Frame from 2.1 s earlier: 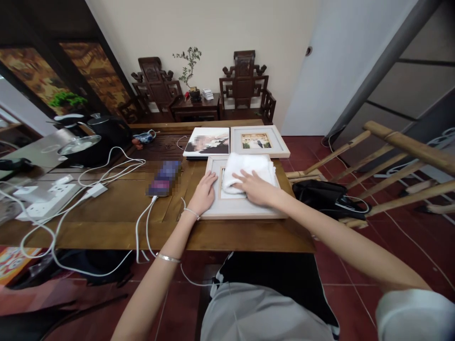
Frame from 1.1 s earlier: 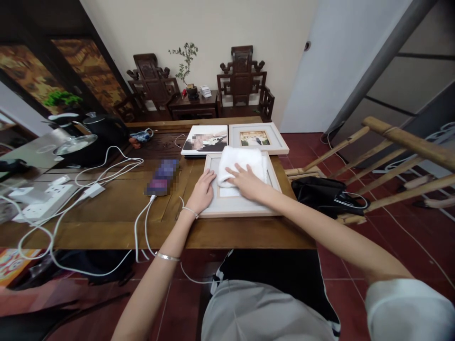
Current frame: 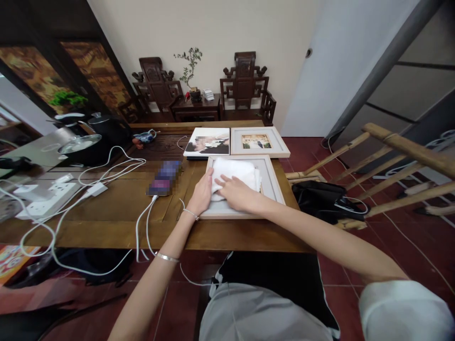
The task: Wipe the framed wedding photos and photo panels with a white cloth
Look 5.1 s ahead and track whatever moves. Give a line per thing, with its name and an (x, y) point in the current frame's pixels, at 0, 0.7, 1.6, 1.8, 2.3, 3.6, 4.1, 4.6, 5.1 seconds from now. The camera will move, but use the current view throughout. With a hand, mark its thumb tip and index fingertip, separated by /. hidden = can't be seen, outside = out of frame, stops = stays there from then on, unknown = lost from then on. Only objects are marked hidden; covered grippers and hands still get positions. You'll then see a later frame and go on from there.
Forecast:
white cloth: (236, 177) hidden (278, 160) (244, 147) (250, 158) (260, 177) (257, 181) (254, 171) (251, 191)
left hand: (209, 176)/(214, 169) (214, 185)/(221, 177) stops

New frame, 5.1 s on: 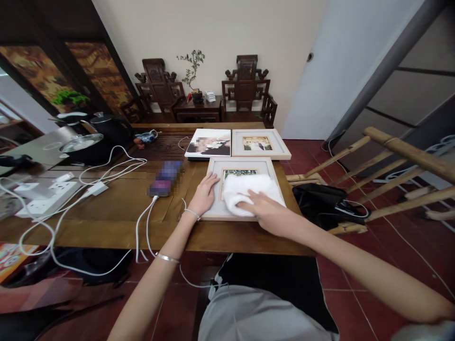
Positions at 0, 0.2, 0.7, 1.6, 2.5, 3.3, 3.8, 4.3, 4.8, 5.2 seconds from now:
white cloth: (252, 192) (258, 161) (259, 197) (250, 180) (244, 162) (235, 170) (232, 156) (278, 162) (284, 181) (281, 173)
left hand: (213, 187)/(222, 180) (213, 186)/(221, 180) (213, 186)/(221, 179) (213, 186)/(221, 179) (213, 186)/(221, 179) (214, 179)/(217, 170) (213, 186)/(222, 180) stops
right hand: (266, 212)/(235, 203) (263, 180)/(241, 170) (266, 216)/(238, 212) (253, 199)/(231, 194) (248, 179)/(228, 174) (231, 185)/(220, 184) (227, 167)/(222, 167) (274, 174)/(263, 175) (290, 197)/(267, 197) (284, 187)/(265, 185)

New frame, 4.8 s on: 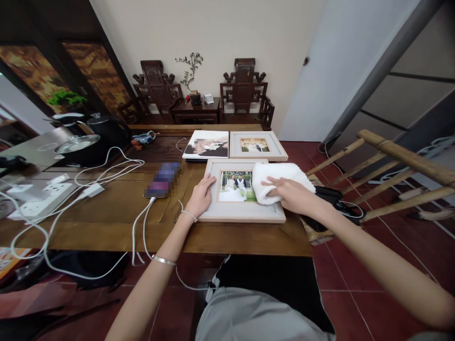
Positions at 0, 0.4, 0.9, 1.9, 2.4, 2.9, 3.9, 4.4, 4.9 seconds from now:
white cloth: (281, 182) (278, 174) (283, 198) (260, 205) (257, 158) (258, 203) (251, 208) (253, 160) (253, 205)
right hand: (286, 198)/(265, 198) (281, 188)/(262, 186) (291, 217)/(264, 215) (269, 224)/(246, 223) (258, 175)/(241, 167) (266, 221)/(241, 221) (262, 226)/(234, 225) (254, 179)/(238, 170) (263, 221)/(236, 221)

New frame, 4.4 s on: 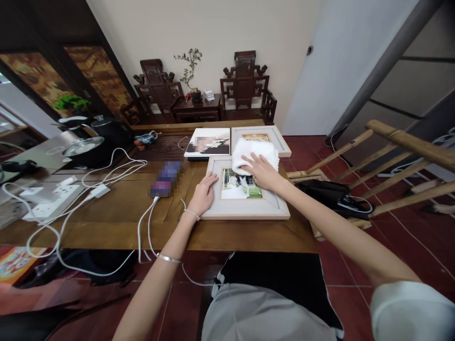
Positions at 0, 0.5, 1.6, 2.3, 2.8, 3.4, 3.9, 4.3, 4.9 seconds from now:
white cloth: (255, 156) (256, 202) (255, 198) (247, 178) (243, 183) (237, 186) (266, 187) (262, 190) (282, 162)
left hand: (211, 186)/(220, 179) (211, 186)/(220, 179) (213, 186)/(221, 176) (215, 186)/(220, 174) (216, 182)/(220, 174) (209, 175)/(217, 170) (216, 184)/(221, 177) stops
right hand: (257, 176)/(239, 168) (266, 218)/(238, 218) (266, 216)/(238, 213) (248, 195)/(230, 193) (248, 201)/(226, 198) (236, 202)/(222, 204) (261, 206)/(245, 208) (258, 209)/(243, 208) (280, 178)/(266, 176)

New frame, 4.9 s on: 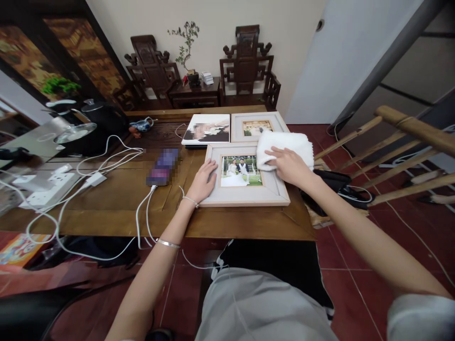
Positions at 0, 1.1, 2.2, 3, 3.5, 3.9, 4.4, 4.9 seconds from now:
white cloth: (284, 151) (283, 169) (255, 187) (251, 181) (233, 158) (232, 160) (258, 184) (239, 181)
left hand: (216, 174)/(220, 166) (215, 174)/(220, 166) (216, 174)/(221, 166) (216, 174)/(221, 166) (212, 164)/(216, 155) (208, 166)/(212, 152) (218, 169)/(221, 165) (212, 172)/(219, 162)
right hand: (281, 167)/(266, 165) (279, 184)/(262, 185) (264, 204)/(238, 202) (255, 199)/(231, 200) (229, 175)/(214, 170) (218, 177)/(212, 173) (260, 201)/(242, 205) (236, 197)/(223, 200)

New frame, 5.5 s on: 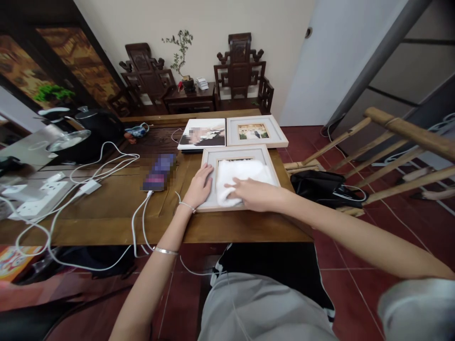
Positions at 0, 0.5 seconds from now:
white cloth: (243, 180) (264, 153)
right hand: (247, 195)/(227, 200) (264, 172)/(244, 163)

